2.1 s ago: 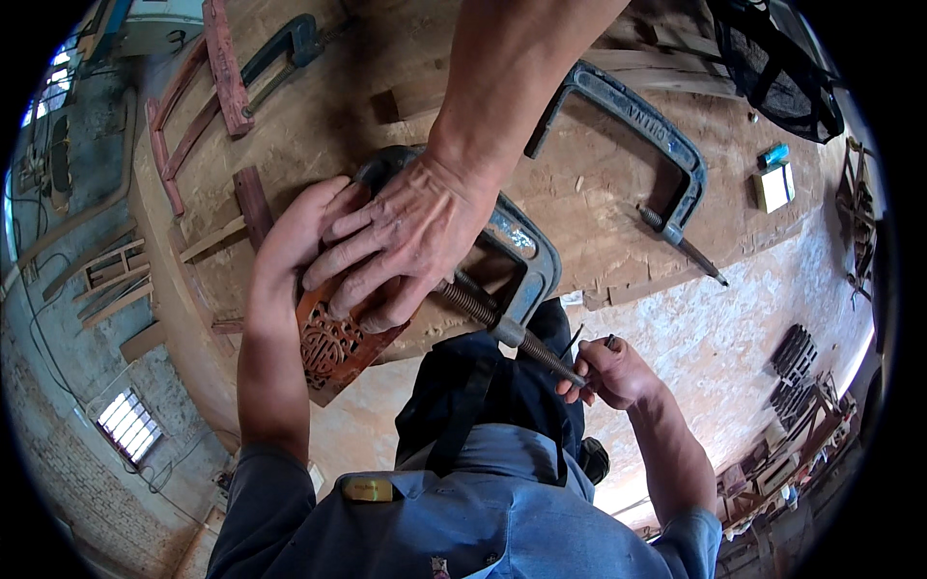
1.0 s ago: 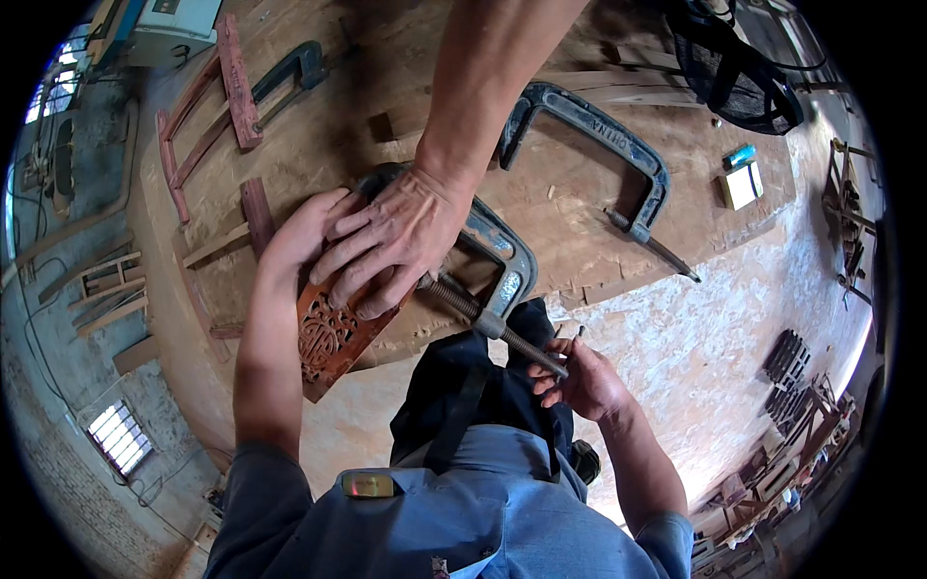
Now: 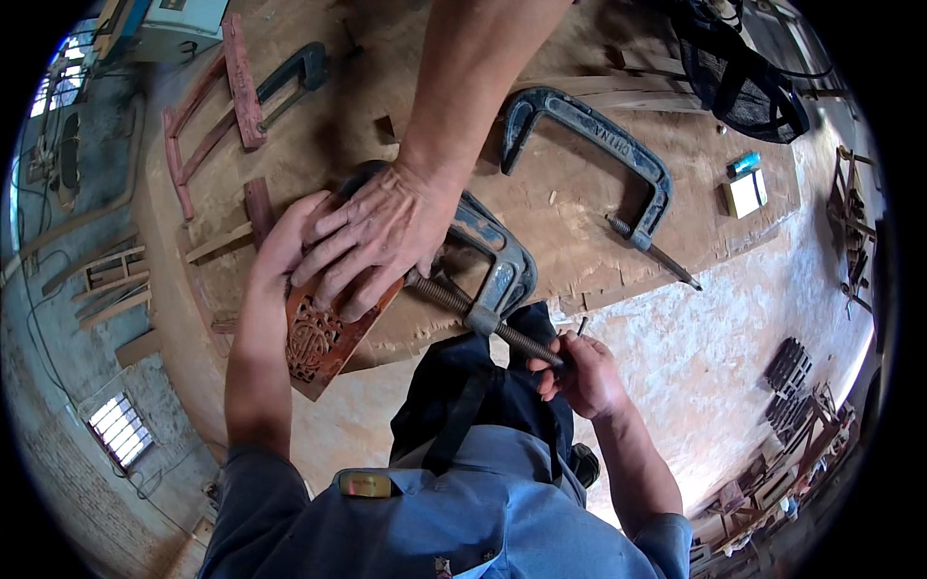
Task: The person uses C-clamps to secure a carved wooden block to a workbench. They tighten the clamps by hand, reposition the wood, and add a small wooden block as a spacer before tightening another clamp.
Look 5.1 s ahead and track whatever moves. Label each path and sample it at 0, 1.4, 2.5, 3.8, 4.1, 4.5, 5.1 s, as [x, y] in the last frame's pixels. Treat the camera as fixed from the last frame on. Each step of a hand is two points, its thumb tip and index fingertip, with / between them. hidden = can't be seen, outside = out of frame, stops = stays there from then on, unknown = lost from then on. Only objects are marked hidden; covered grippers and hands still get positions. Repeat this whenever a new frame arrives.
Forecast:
carved reddish wooden box: [335, 321] [372, 301] [346, 288] [335, 282] [338, 277] [321, 292] [321, 292]
large blue-grey C-clamp: [490, 240] [453, 188] [449, 179] [516, 143] [690, 203] [714, 244] [321, 417]
left hand: [327, 191]/[349, 193] [360, 165]/[365, 192] [344, 153]/[356, 169] [331, 360]/[259, 286] [346, 357]/[272, 287] [278, 375]/[212, 345] [337, 431]/[353, 412]
right hand: [572, 333]/[550, 348] [576, 330]/[578, 318] [550, 339]/[558, 296] [596, 288]/[596, 288] [710, 321]/[700, 331] [722, 359]/[714, 364] [469, 422]/[485, 425]

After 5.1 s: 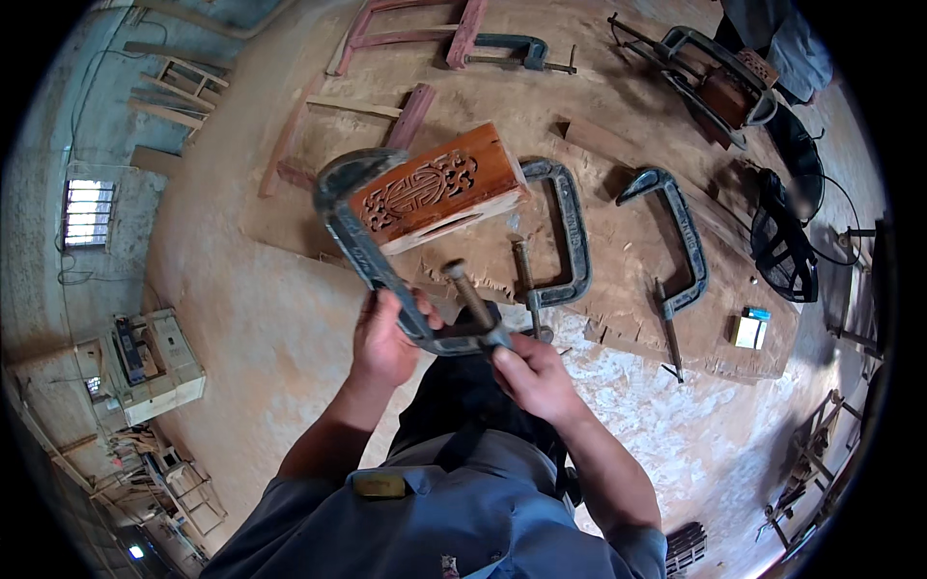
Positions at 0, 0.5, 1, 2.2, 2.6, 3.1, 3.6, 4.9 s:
large blue-grey C-clamp: [374, 272] [363, 257] [360, 247] stops
left hand: [382, 291]/[406, 286] [367, 265]/[384, 268] [369, 263]/[385, 262] [370, 255]/[390, 259] stops
right hand: [496, 354]/[497, 372] [464, 312]/[461, 342] [458, 305]/[451, 332] [463, 366]/[472, 363] [461, 371]/[473, 358] [474, 378]/[456, 375] [490, 378]/[464, 375] [495, 368]/[477, 388]

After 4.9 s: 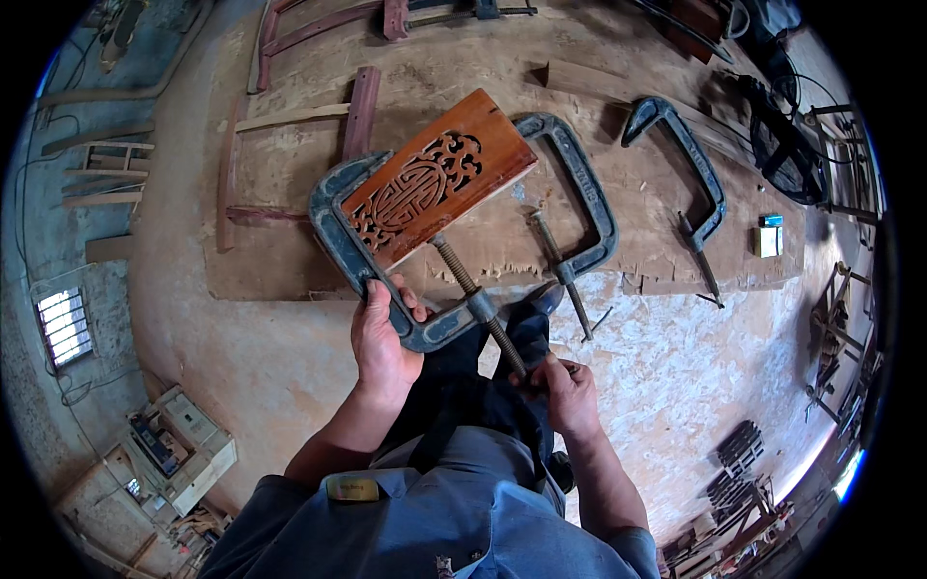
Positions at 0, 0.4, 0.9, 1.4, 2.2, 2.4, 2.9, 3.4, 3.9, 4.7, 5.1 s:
carved reddish wooden box: [432, 179] [430, 181] [431, 176] [417, 151] [410, 115] [398, 116] [417, 175] [396, 198] [399, 201] [411, 194] [425, 181]
large blue-grey C-clamp: [359, 268] [357, 268] [354, 264] [353, 254] [386, 280] [397, 268] [489, 267] [495, 260] [501, 239] [525, 239] [527, 229]
large dark grey C-clamp: [588, 187] [588, 187] [588, 187] [588, 187] [588, 187] [588, 187] [588, 187] [588, 187] [588, 187] [599, 170] [609, 166]
left hand: [370, 280]/[395, 279] [368, 281]/[394, 280] [361, 273]/[389, 271] [319, 246]/[341, 240] [397, 250]/[425, 245] [406, 231]/[444, 236] [477, 232]/[519, 238] [479, 242]/[510, 245] [451, 288]/[481, 294] [464, 282]/[492, 313] [480, 271]/[498, 288]
right hand: [549, 357]/[536, 383] [546, 351]/[534, 377] [544, 351]/[529, 380] [565, 405]/[514, 355] [502, 247]/[555, 138] [502, 229]/[543, 116] [519, 211]/[490, 110] [494, 197]/[447, 115] [577, 261]/[596, 240] [600, 267]/[604, 273] [642, 287]/[641, 292]

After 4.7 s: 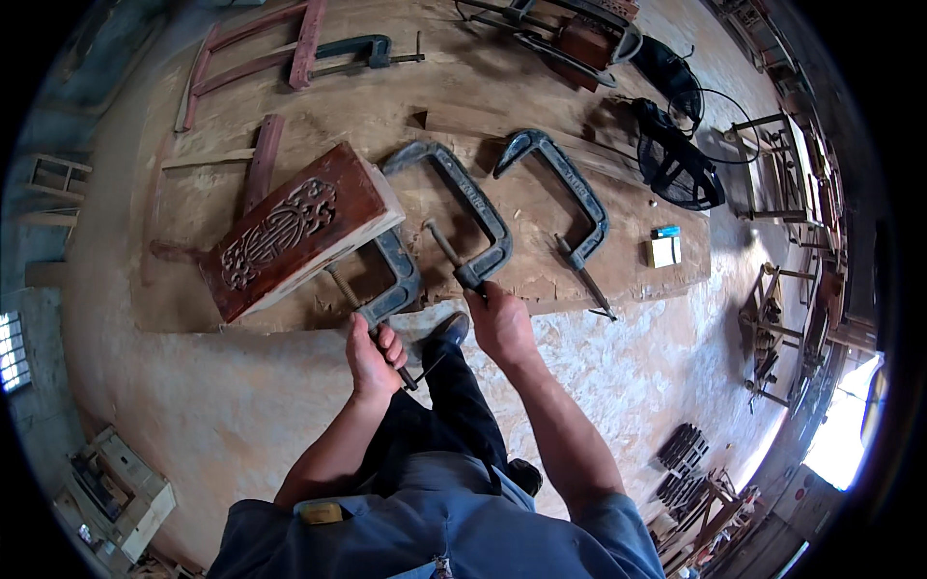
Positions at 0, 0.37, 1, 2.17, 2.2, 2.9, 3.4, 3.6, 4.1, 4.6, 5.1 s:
carved reddish wooden box: [301, 232] [316, 219] [321, 208] stops
large blue-grey C-clamp: [400, 268] [402, 259] [410, 235] stops
large dark grey C-clamp: [472, 200] [474, 195] [296, 310] [244, 281] [250, 279] [318, 233] [333, 222] [339, 217] [340, 218] [344, 212] [351, 204]
left hand: [350, 310]/[378, 338] [366, 300]/[384, 315] [306, 321]/[353, 310] [274, 330]/[277, 307] [278, 333]/[280, 306] [356, 311]/[326, 286] [369, 294]/[334, 266] [374, 292]/[339, 261] [375, 281]/[341, 258] [384, 277]/[342, 253] [387, 270]/[345, 253]
right hand: [474, 289]/[481, 295] [509, 302]/[512, 308] [410, 418]/[413, 421] [348, 332]/[351, 360] [349, 332]/[351, 361] [364, 381]/[373, 369] [382, 368]/[382, 357] [395, 379]/[376, 380] [385, 394]/[373, 389] [399, 390]/[385, 389] [400, 369]/[383, 380]

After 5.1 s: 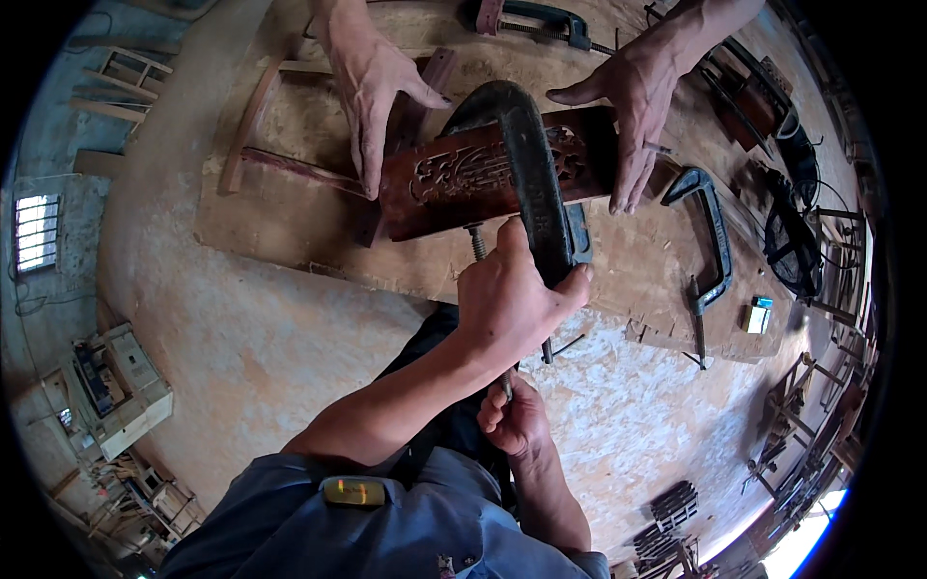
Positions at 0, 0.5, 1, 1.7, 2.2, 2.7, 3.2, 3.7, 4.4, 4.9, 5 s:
left hand: [579, 273]/[531, 237] [585, 271]/[535, 233] [590, 264]/[536, 239] [593, 268]/[539, 242] [594, 252]/[546, 230] unknown
right hand: [518, 369]/[497, 377] [485, 396]/[503, 369] [520, 382]/[478, 376] [514, 408]/[539, 380] [497, 392]/[514, 377] [539, 359]/[502, 382] [485, 410]/[520, 367] [491, 382]/[506, 382] [498, 389]/[491, 396] [494, 388]/[488, 402] [495, 387]/[484, 400]

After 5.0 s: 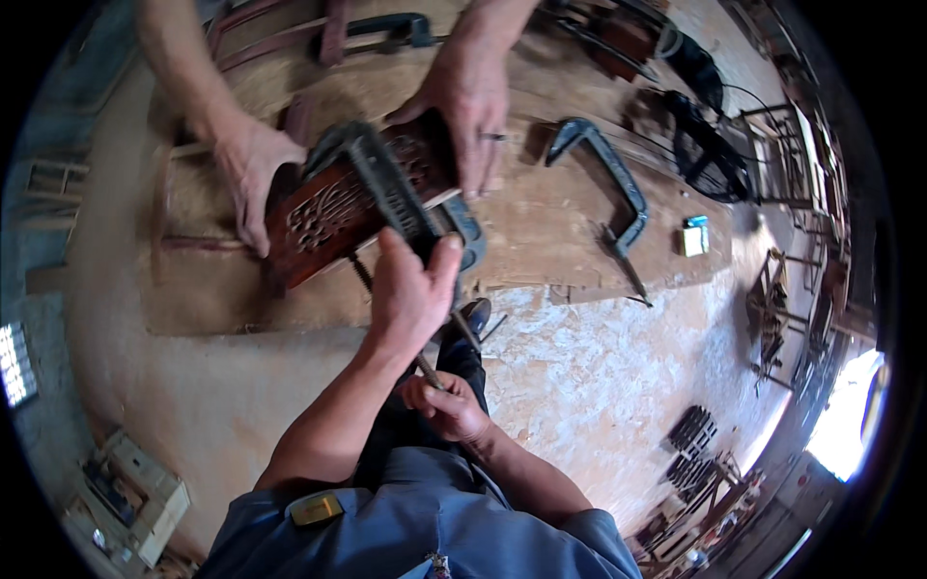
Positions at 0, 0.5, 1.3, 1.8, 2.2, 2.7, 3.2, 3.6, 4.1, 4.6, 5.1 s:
large dark grey C-clamp: [391, 194] [368, 199] [393, 187] [401, 184] [400, 186] [402, 181] [404, 182] [403, 183] [396, 184] [374, 203] [370, 218]
left hand: [453, 239]/[419, 237] [424, 230]/[399, 225] [449, 228]/[417, 234] [453, 229]/[420, 236] [456, 228]/[417, 236] [458, 230]/[422, 233] [459, 228]/[418, 235] [458, 228]/[421, 234] [449, 226]/[409, 231] [414, 223]/[401, 229] [315, 285]/[305, 269]
right hand: [429, 390]/[427, 404] [417, 385]/[415, 398] [454, 373]/[423, 385] [465, 360]/[428, 395] [429, 423]/[439, 400] [441, 390]/[458, 400] [459, 373]/[448, 383] [467, 364]/[451, 387] [466, 373]/[453, 367] [593, 287]/[611, 270] [607, 257]/[619, 257]

